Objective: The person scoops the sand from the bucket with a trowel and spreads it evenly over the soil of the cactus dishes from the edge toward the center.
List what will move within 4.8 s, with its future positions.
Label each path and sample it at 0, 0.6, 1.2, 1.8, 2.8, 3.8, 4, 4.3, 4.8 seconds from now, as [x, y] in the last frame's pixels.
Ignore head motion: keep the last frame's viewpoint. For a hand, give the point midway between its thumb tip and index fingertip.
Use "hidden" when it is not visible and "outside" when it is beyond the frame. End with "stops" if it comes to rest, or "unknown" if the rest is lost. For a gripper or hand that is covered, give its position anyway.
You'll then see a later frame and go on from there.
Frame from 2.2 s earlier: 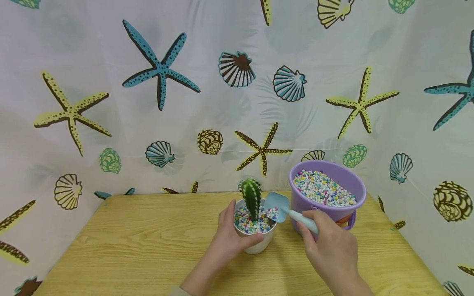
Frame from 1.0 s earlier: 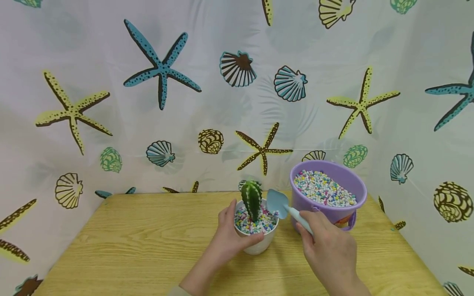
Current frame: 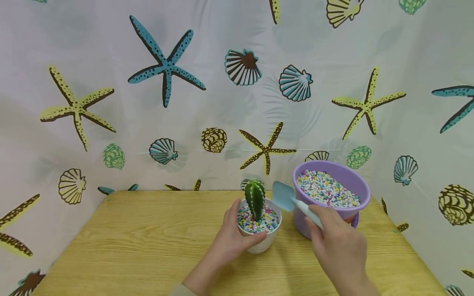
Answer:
light blue plastic trowel: [294, 201] [311, 188] [337, 181] [353, 183] [362, 185] [362, 191] [362, 192] [360, 193] [357, 194]
right hand: [288, 207] [309, 194] [334, 183] [345, 182] [349, 185] [348, 186] stops

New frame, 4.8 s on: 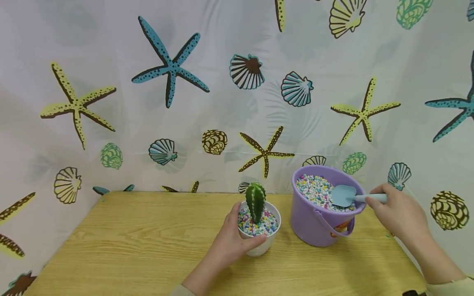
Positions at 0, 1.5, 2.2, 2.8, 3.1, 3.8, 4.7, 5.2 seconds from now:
light blue plastic trowel: [354, 198] [338, 195] [337, 196] [337, 195] stops
right hand: [342, 191] [327, 190] [326, 191] [327, 190] [330, 191] [334, 190] stops

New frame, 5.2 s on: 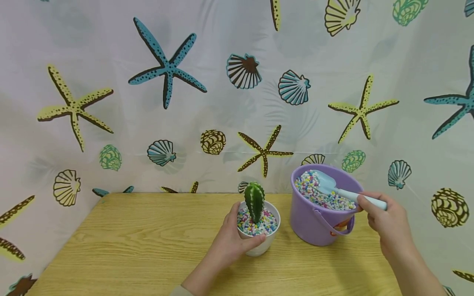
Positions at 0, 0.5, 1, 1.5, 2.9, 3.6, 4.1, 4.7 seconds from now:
light blue plastic trowel: [338, 191] [335, 191] [324, 197] [317, 204] [297, 216] [294, 215] stops
right hand: [333, 191] [329, 192] [322, 197] [316, 202] [298, 212] [293, 212] [292, 214] [290, 215]

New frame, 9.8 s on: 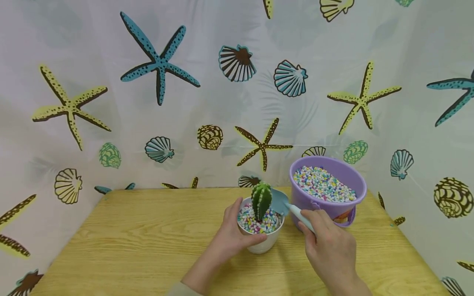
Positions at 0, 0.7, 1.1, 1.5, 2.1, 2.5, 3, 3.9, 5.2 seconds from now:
light blue plastic trowel: [288, 206] [289, 207] [288, 205] [291, 204] [295, 200] [299, 197] [304, 192] [322, 186] [351, 186]
right hand: [282, 211] [282, 211] [283, 210] [284, 209] [290, 206] [295, 203] [301, 198] [320, 190] [344, 184]

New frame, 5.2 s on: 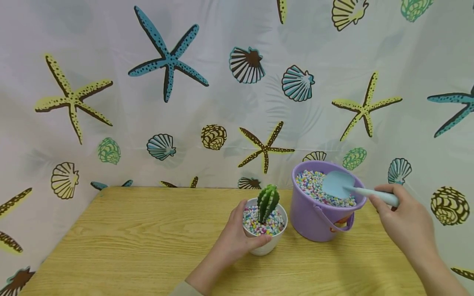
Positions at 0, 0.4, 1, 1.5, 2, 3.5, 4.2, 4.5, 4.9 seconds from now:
light blue plastic trowel: [353, 190] [353, 194] [352, 196] [349, 198] [341, 197] [332, 193] stops
right hand: [346, 188] [345, 189] [344, 189] [338, 190] [331, 192] [321, 186] stops

